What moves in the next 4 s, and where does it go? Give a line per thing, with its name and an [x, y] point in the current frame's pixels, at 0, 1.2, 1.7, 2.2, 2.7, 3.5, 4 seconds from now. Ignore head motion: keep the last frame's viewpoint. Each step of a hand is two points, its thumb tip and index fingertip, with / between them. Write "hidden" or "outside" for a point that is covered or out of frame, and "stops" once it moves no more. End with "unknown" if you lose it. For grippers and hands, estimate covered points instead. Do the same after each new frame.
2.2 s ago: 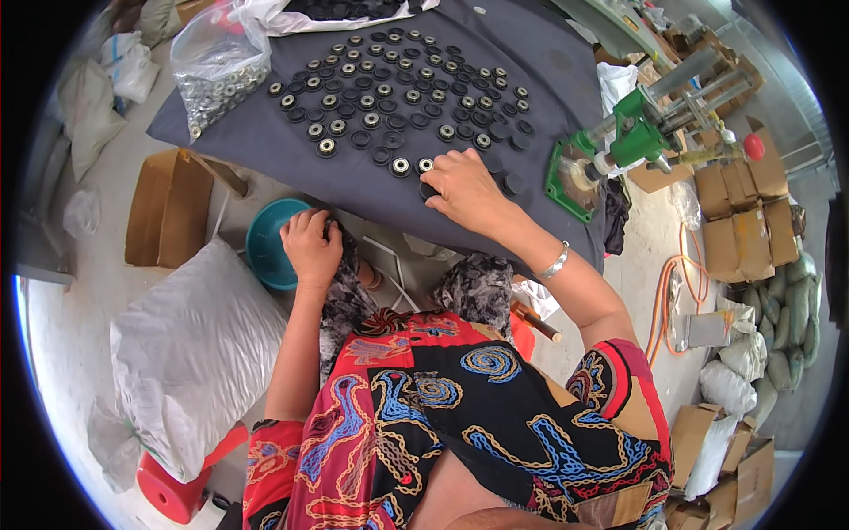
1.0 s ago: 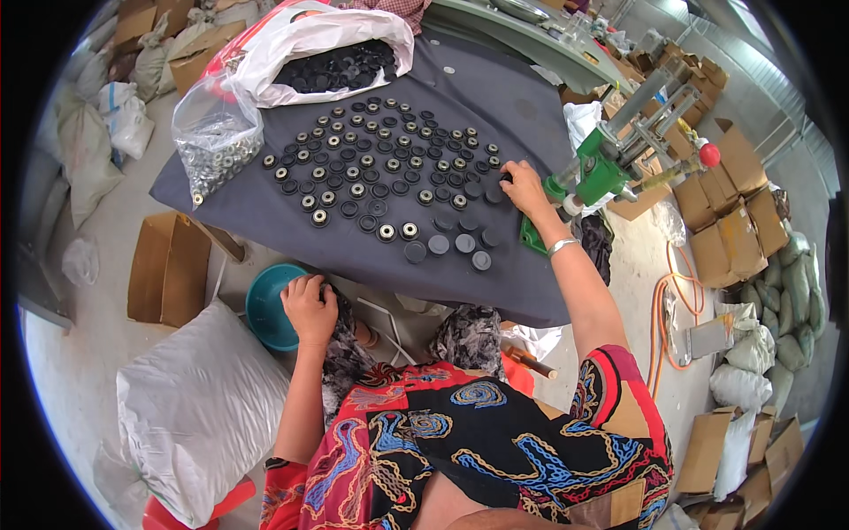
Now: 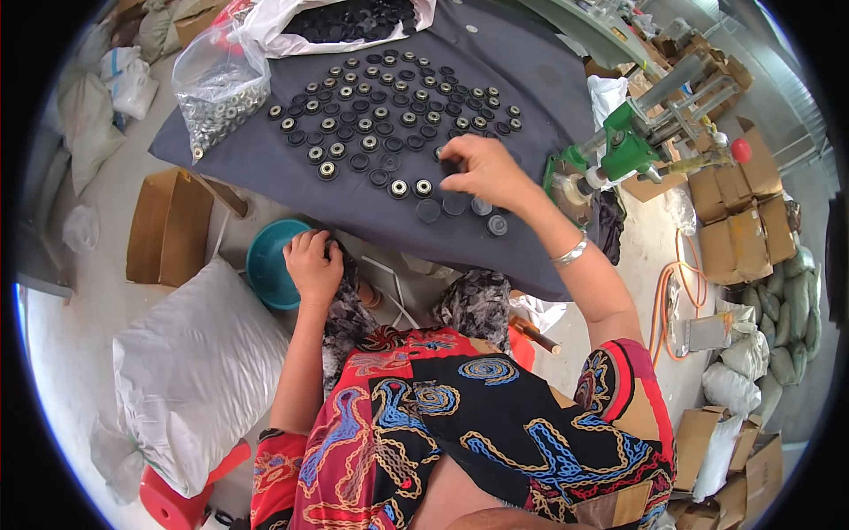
black plastic cap: [450, 166] [430, 173] stops
black plastic cap: hidden hidden hidden [525, 123] [524, 149] [381, 174] [380, 175]
right hand: [449, 181]/[449, 157] [477, 140]/[491, 134] [487, 136]/[494, 132] [521, 128]/[524, 119] [532, 156]/[522, 141] [384, 183]/[384, 170] [381, 184]/[381, 170]

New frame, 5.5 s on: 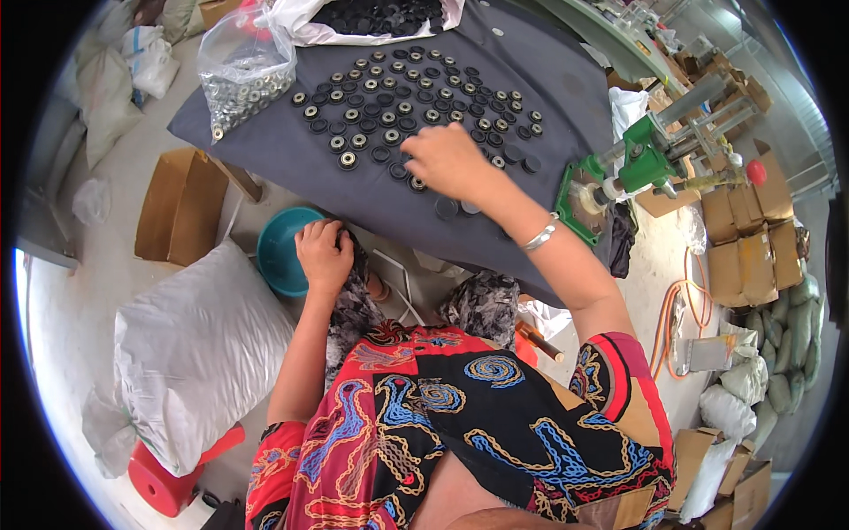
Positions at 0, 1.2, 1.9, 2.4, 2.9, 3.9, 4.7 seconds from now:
black plastic cap: [405, 156] [460, 149] stops
black plastic cap: hidden hidden [496, 157] [496, 160] [481, 143] [500, 166] [500, 166]
black plastic cap: hidden hidden hidden hidden hidden [508, 122] [521, 134]
right hand: [413, 168]/[414, 155] [397, 197]/[391, 184] [498, 168]/[498, 149] [495, 169]/[500, 158] [482, 151]/[485, 136] [505, 134]/[508, 117] [523, 142]/[522, 129]

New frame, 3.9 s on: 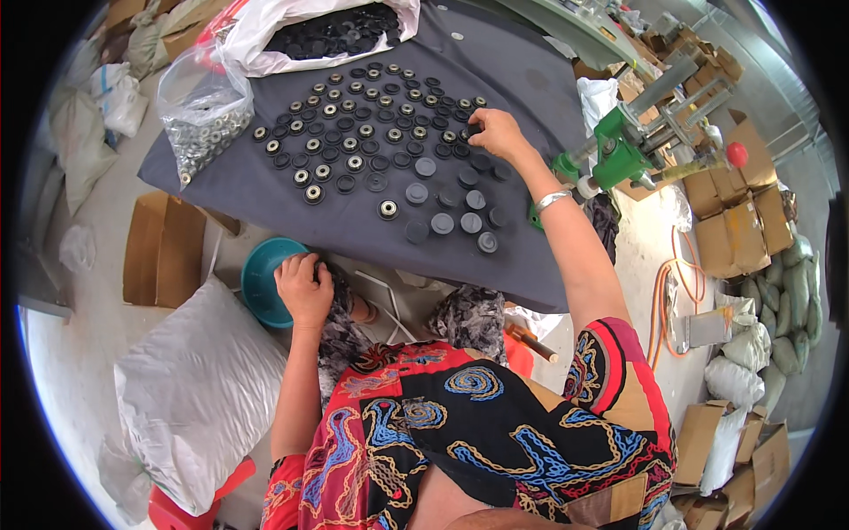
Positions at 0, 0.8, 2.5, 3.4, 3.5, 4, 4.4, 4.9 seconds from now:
black plastic cap: [474, 130] [489, 139] [502, 122] [482, 126] [483, 125] [482, 132] [476, 127] [459, 121]
right hand: [472, 142]/[473, 125] [492, 147]/[490, 134] [497, 134]/[499, 120] [481, 134]/[477, 120] [480, 134]/[479, 119] [488, 142]/[482, 125] [483, 135]/[471, 121] [456, 131]/[455, 114]

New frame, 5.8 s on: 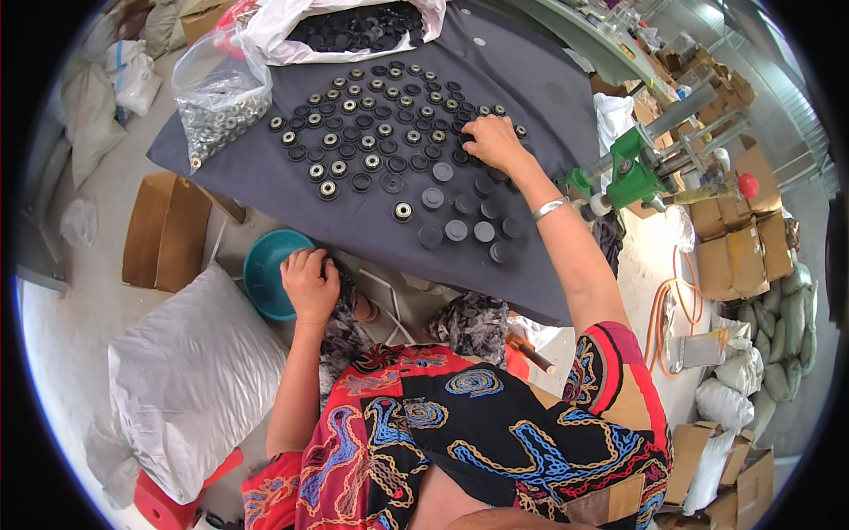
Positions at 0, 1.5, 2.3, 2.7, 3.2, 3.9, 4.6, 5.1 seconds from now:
black plastic cap: hidden [543, 121] [521, 130] [519, 127] [498, 114] [483, 120] hidden hidden
left hand: [326, 262]/[323, 254] [332, 260]/[328, 252] [330, 263]/[327, 254] [331, 262]/[328, 253] [329, 253]/[324, 244] [271, 161]/[270, 148] [275, 161]/[273, 153] [276, 162]/[275, 154]
right hand: [468, 147]/[467, 137] [538, 128]/[544, 122] [520, 137]/[521, 122] [517, 136]/[522, 123] [497, 122]/[494, 112] [485, 130]/[487, 118] [489, 131]/[488, 118] [507, 111]/[507, 100]

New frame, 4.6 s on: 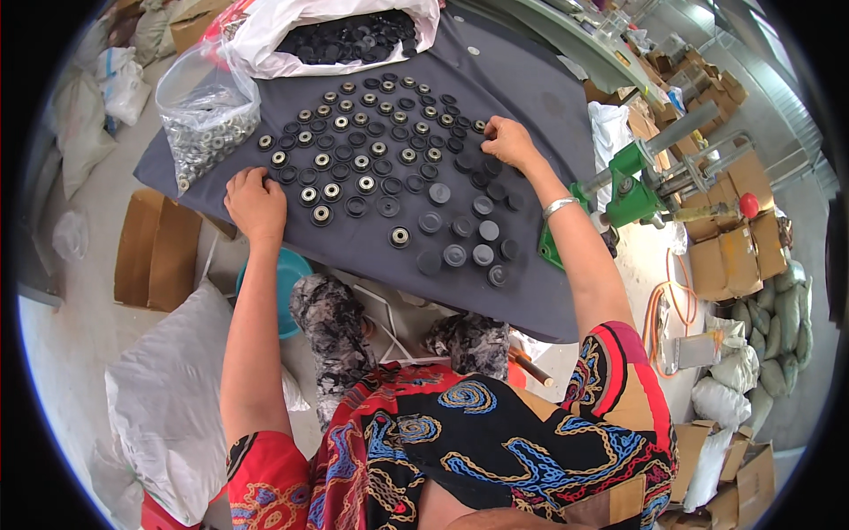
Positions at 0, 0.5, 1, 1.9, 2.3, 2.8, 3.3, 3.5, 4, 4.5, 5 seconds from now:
black plastic cap: hidden [504, 116] [497, 130] [478, 125] [468, 120] [462, 126] [477, 129] hidden hidden hidden hidden
black plastic cap: hidden hidden hidden hidden hidden hidden hidden hidden [501, 117] [499, 121] [460, 122]
right hand: [485, 146]/[484, 132] [504, 125]/[504, 112] [498, 140]/[497, 127] [483, 133]/[477, 118] [468, 116]/[473, 110] [460, 121]/[474, 126] [477, 136]/[478, 123] [484, 146]/[482, 134] [501, 125]/[501, 112] [502, 126]/[505, 116] [461, 131]/[460, 121]

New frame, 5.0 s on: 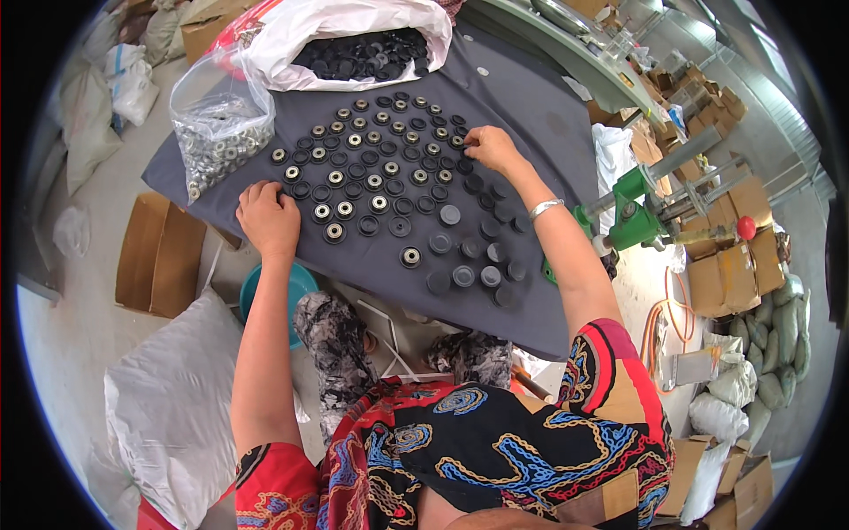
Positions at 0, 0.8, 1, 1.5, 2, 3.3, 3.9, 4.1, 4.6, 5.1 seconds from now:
black plastic cap: [468, 143] [478, 144] [482, 145] [465, 132] [466, 138] [468, 146] hidden hidden hidden [449, 172]
left hand: [279, 197]/[278, 188] [282, 198]/[279, 188] [280, 198]/[278, 189] [280, 197]/[279, 188] [280, 197]/[278, 189] [278, 193]/[276, 184] [296, 190]/[291, 183] [296, 189]/[292, 182] [280, 199]/[278, 193] [281, 197]/[279, 189]
right hand: [469, 152]/[468, 142] [479, 152]/[478, 136] [480, 155]/[482, 138] [465, 142]/[462, 128] [467, 146]/[466, 136] [464, 158]/[467, 149] [460, 151]/[459, 142] [458, 153]/[459, 145] [458, 154]/[461, 137] [453, 184]/[444, 165]

